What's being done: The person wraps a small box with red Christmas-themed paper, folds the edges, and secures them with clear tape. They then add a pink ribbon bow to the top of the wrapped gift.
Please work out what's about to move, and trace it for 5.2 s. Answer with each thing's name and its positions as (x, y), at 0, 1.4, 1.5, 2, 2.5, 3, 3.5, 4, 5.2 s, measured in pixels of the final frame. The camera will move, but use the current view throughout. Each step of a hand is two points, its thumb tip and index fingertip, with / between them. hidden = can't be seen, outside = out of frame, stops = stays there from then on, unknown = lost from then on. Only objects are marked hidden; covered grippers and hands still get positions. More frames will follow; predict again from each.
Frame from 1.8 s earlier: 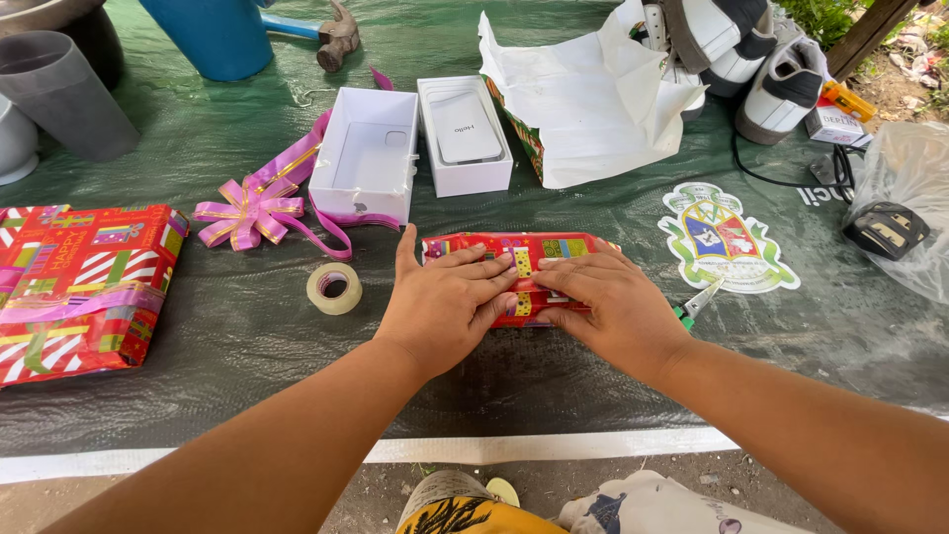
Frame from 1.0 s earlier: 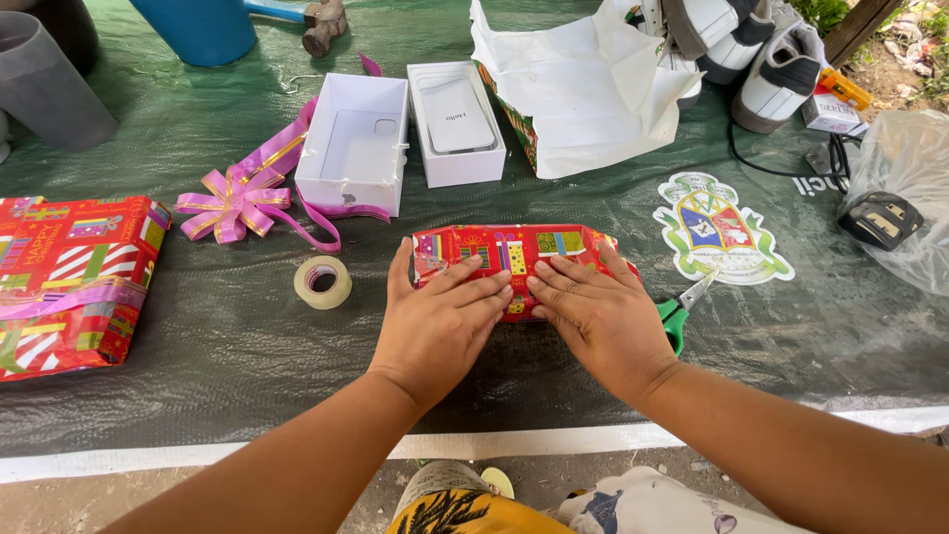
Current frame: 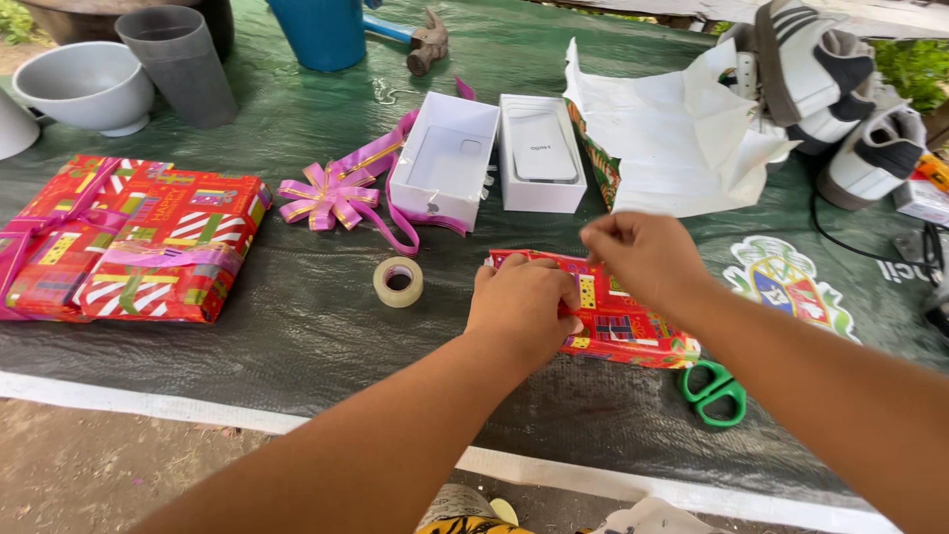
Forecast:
small box in red Christmas paper: (590, 309) (610, 311) (610, 310) (613, 312) (600, 315) (588, 320) (619, 325) (647, 331) (668, 342)
green-handled scissors: (715, 383) (715, 383) (715, 383) (715, 383) (715, 383) (715, 383) (772, 398) (805, 376) (762, 303)
piece of clear tape: hidden (490, 165) (498, 156) (616, 229) (672, 348) (752, 349) (724, 346) hidden (844, 392)
left hand: (577, 331)/(569, 312) (576, 343)/(568, 298) (574, 344)/(566, 298) (581, 339)/(570, 292) (574, 335)/(585, 317) (574, 336)/(475, 268) (593, 345)/(516, 275) (622, 354)/(622, 263) (643, 357)/(696, 335)
right hand: (585, 234)/(584, 243) (491, 159)/(498, 174) (500, 152)/(505, 164) (634, 227)/(621, 239) (690, 351)/(684, 364) (782, 379)/(748, 353) (741, 351)/(745, 327) (811, 401)/(834, 384) (861, 402)/(908, 393)

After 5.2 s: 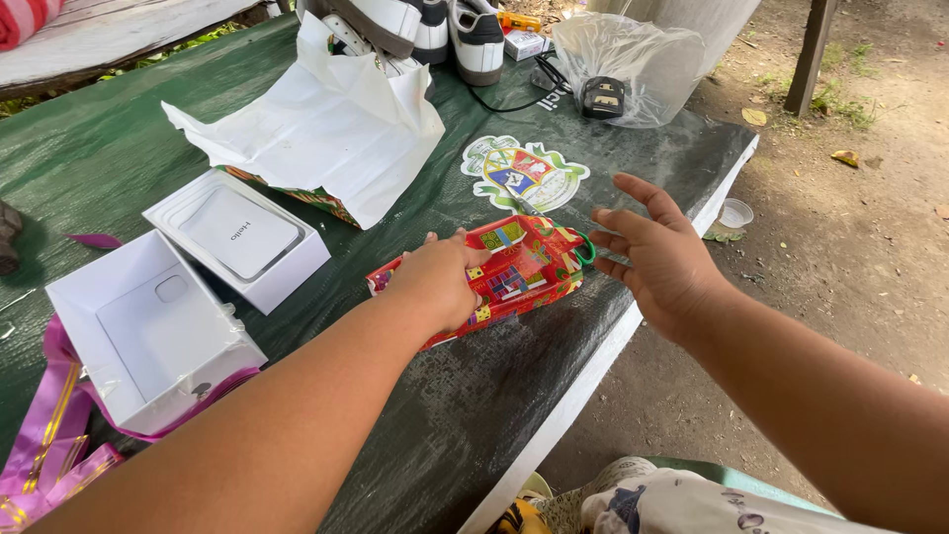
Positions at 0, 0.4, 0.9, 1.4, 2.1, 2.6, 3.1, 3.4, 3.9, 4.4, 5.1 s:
piece of clear tape: (593, 214) (518, 249) (520, 277) (491, 297) (485, 303) (485, 302) (482, 300) (483, 304) (486, 302) (484, 303) (496, 302)
left hand: (478, 305)/(493, 255) (481, 304)/(481, 259) (478, 320)/(469, 289) (473, 318)/(472, 312) (474, 318)/(477, 312) (472, 312)/(473, 309) (472, 304)/(468, 309) (474, 298)/(464, 309) (482, 298)/(467, 304) (479, 295)/(461, 257) (483, 321)/(476, 279)
right hand: (605, 214)/(616, 183) (546, 248)/(547, 216) (541, 276)/(532, 259) (527, 305)/(495, 297) (527, 315)/(494, 308) (529, 313)/(495, 314) (527, 310)/(488, 310) (527, 304)/(488, 308) (535, 294)/(490, 306) (536, 297)/(489, 303) (544, 308)/(502, 305)

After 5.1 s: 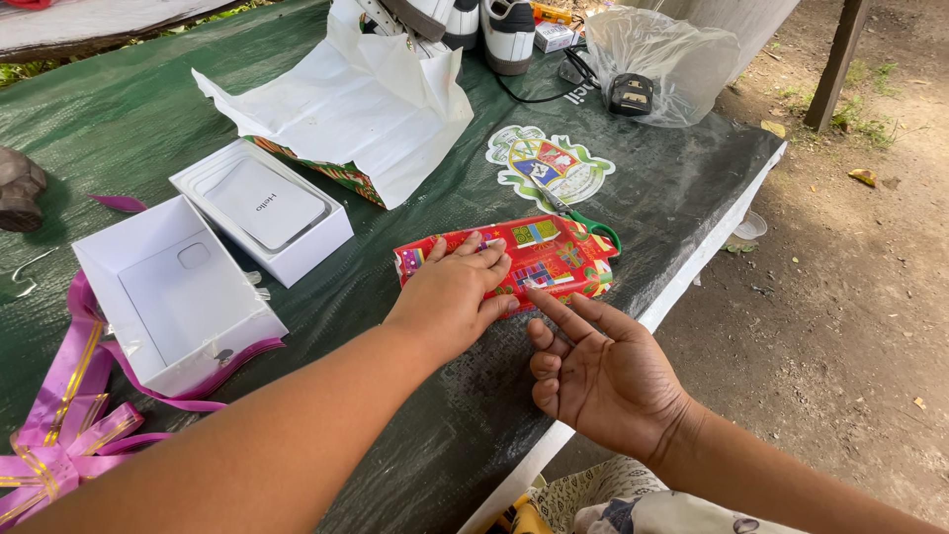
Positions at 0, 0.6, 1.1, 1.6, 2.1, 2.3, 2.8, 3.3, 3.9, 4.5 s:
left hand: (508, 307)/(502, 265) (499, 318)/(506, 288) (507, 279)/(490, 308) (508, 278)/(493, 304) (510, 273)/(496, 293) (513, 278)/(502, 290) (511, 284)/(504, 282) stops
right hand: (576, 296)/(532, 291) (567, 295)/(518, 297) (564, 295)/(520, 296) (562, 291)/(517, 301) (566, 290)/(516, 296) (569, 289)/(517, 296) (570, 288)/(515, 294) (574, 293)/(525, 307) (540, 326)/(523, 352) (520, 298)/(535, 336)

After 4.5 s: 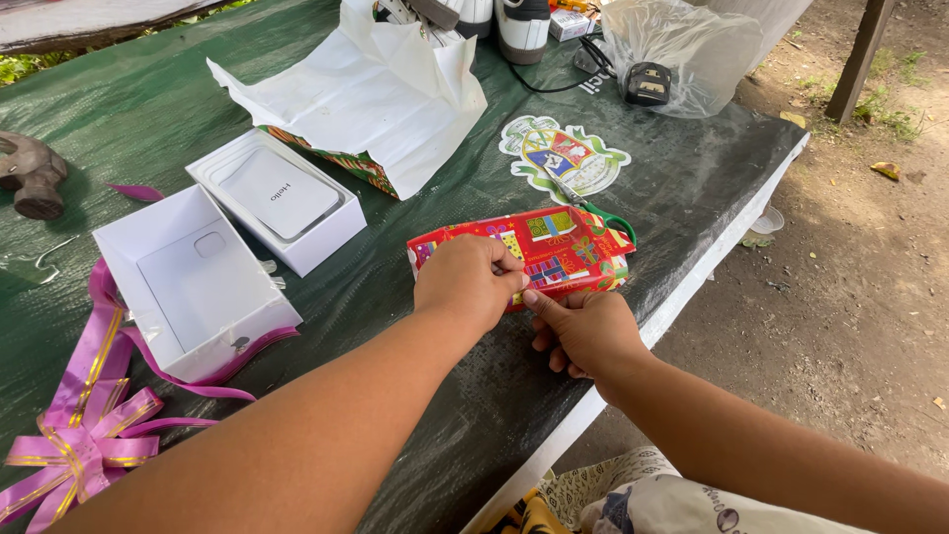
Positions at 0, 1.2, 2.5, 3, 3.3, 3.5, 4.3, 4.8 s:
small box in red Christmas paper: (519, 260) (519, 261) (527, 251) (526, 247) (518, 252) (521, 244) (530, 226) (526, 242)
left hand: (523, 280)/(517, 275) (516, 312)/(525, 247) (531, 281)/(526, 266) (532, 283)/(529, 263) (526, 290)/(526, 269) (510, 300)/(517, 233) (497, 245)/(493, 222) (504, 315)/(496, 232)
right hand: (529, 293)/(544, 331) (546, 334)/(556, 338) (554, 333)/(552, 340) (553, 328)/(551, 334) (552, 332)/(551, 337) (567, 316)/(569, 320) (597, 386)/(586, 391) (604, 360)/(587, 367)

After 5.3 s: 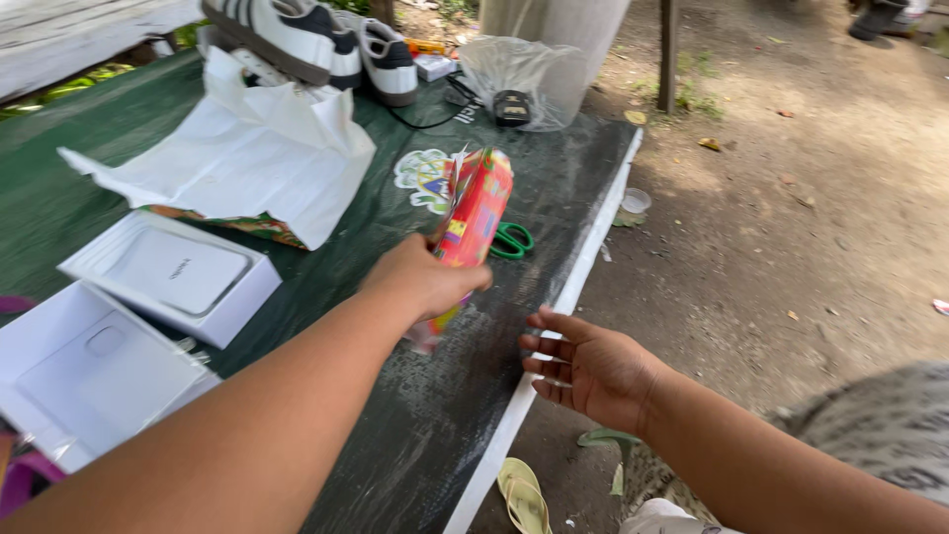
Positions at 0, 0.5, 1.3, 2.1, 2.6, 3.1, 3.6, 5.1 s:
small box in red Christmas paper: (464, 237) (474, 302) (442, 289) (412, 296) (412, 296) (412, 296) (381, 316) (405, 293)
piece of clear tape: hidden hidden hidden hidden (225, 347) (225, 341) (397, 239) (469, 297)
left hand: (484, 283)/(432, 261) (471, 284)/(451, 289) (425, 342)/(437, 285) (208, 401)/(217, 407) (211, 411)/(224, 418) (227, 410)/(242, 409) (371, 330)/(352, 297) (453, 302)/(455, 299)
right hand: (545, 311)/(532, 326) (502, 277)/(484, 293) (481, 291)/(471, 294) (276, 321)/(286, 334) (234, 341)/(252, 350) (236, 335)/(260, 344) (407, 233)/(407, 239) (484, 297)/(478, 305)

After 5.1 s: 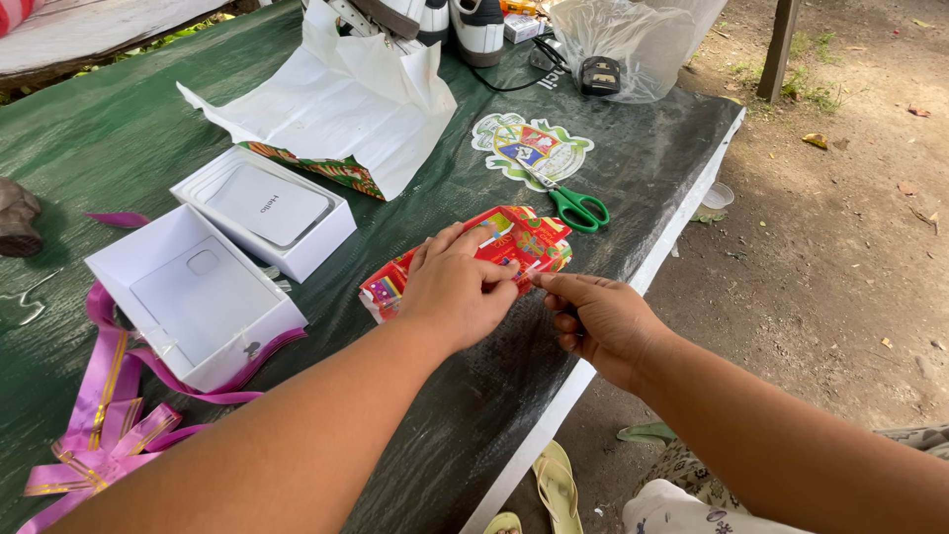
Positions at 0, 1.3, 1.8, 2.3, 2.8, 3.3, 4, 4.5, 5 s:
small box in red Christmas paper: (466, 267) (480, 289) (481, 291) (477, 291) (477, 295) (481, 293) (481, 291) (481, 292) (464, 283)
left hand: (513, 281)/(515, 278) (507, 283)/(538, 261) (507, 286)/(533, 239) (507, 284)/(527, 259) (502, 283)/(526, 260) (506, 281)/(528, 260) (507, 281)/(529, 258) (507, 279)/(531, 257) (521, 268)/(522, 259)
right hand: (546, 279)/(539, 286) (562, 275)/(547, 283) (554, 277)/(544, 285) (555, 276)/(543, 284) (543, 281)/(535, 289) (538, 276)/(552, 289) (532, 273)/(541, 288) (539, 271)/(551, 308) (571, 275)/(548, 289)

